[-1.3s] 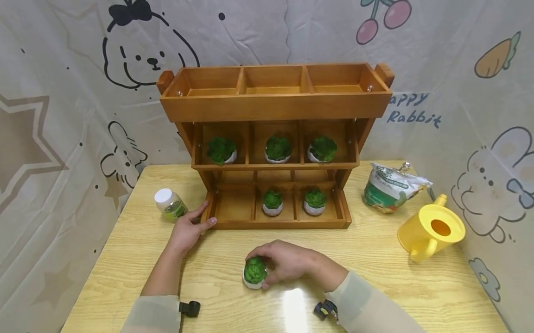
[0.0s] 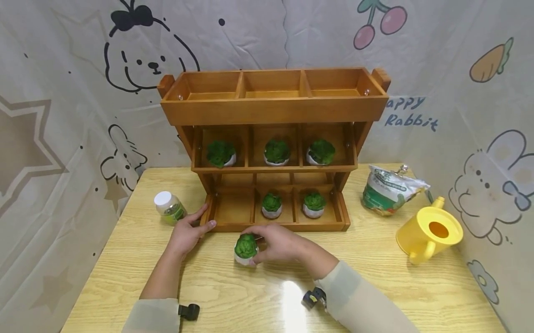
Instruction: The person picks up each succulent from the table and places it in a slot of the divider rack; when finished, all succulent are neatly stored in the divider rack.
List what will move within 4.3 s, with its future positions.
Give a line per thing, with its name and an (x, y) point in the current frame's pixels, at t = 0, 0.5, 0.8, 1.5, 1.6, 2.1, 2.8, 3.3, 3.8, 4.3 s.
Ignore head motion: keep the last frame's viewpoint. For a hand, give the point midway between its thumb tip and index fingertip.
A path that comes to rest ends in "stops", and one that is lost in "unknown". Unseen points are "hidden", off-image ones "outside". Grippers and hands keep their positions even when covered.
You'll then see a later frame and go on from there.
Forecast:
green succulent in white pot: (245, 250) (243, 236) (242, 229) (238, 219) (237, 217) (236, 210) (232, 207) stops
right hand: (245, 247) (243, 234) (242, 228) (238, 218) (238, 215) (237, 208) (231, 206) (230, 208) (230, 206) (231, 202)

